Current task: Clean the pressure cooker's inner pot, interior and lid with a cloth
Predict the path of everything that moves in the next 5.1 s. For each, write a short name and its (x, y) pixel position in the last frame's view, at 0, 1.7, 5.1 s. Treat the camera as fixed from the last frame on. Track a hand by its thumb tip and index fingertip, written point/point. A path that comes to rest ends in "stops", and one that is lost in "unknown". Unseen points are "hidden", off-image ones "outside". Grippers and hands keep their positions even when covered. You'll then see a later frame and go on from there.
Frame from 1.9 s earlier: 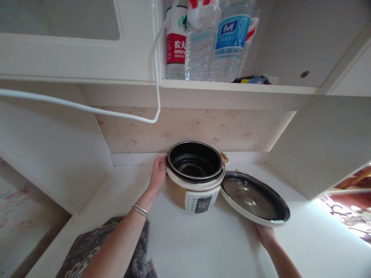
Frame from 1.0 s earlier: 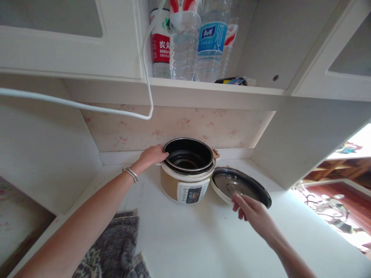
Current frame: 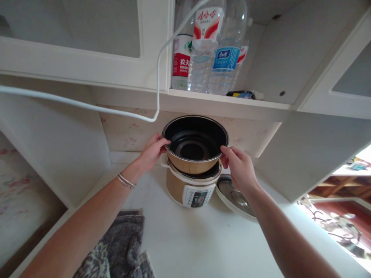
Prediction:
gold inner pot with black lining: (195, 144) (129, 200) (130, 204)
gray patterned cloth: (116, 249) (112, 266) (129, 200)
left hand: (170, 142)/(166, 141) (105, 206)/(102, 208) (102, 208)/(102, 209)
right hand: (223, 147)/(223, 160) outside/(102, 267) (130, 195)/(126, 200)

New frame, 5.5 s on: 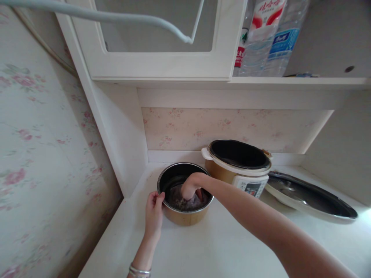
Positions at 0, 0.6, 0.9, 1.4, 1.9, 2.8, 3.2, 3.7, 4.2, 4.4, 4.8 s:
gray patterned cloth: (184, 198) (177, 192) (189, 190) (185, 188) (182, 186) (181, 184) (184, 201) (202, 178) (256, 257) (252, 258) (258, 235)
right hand: (180, 192)/(178, 190) (184, 197)/(173, 194) (187, 188)/(187, 194) unknown

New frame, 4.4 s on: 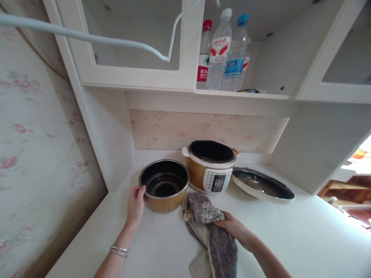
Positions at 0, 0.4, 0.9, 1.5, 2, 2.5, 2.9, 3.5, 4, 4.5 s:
gold inner pot with black lining: (164, 185) (164, 185) (164, 185) (164, 181) (165, 177) stops
gray patterned cloth: (211, 232) (215, 212) (196, 205) (188, 204) stops
left hand: (145, 185)/(144, 190) (144, 185)/(143, 190) (141, 188)/(140, 182) (162, 196)/(163, 190) (161, 187)/(161, 187) (151, 181)/(152, 176) (159, 189)/(163, 182) (159, 186)/(163, 181) (158, 181)/(157, 184) (149, 175)/(150, 171)
right hand: (213, 220)/(210, 214) (225, 198)/(216, 198) (191, 193)/(193, 184) (183, 193)/(183, 186) (181, 191)/(181, 184) (183, 190)/(182, 184) (184, 190)/(184, 184) (184, 191)/(184, 184) (180, 193)/(180, 186) (182, 192)/(181, 187)

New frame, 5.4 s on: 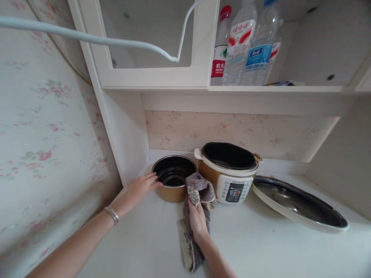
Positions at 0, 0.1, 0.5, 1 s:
left hand: (162, 184)/(159, 179) (169, 188)/(166, 184) (157, 185)/(161, 177) (166, 194)/(173, 187)

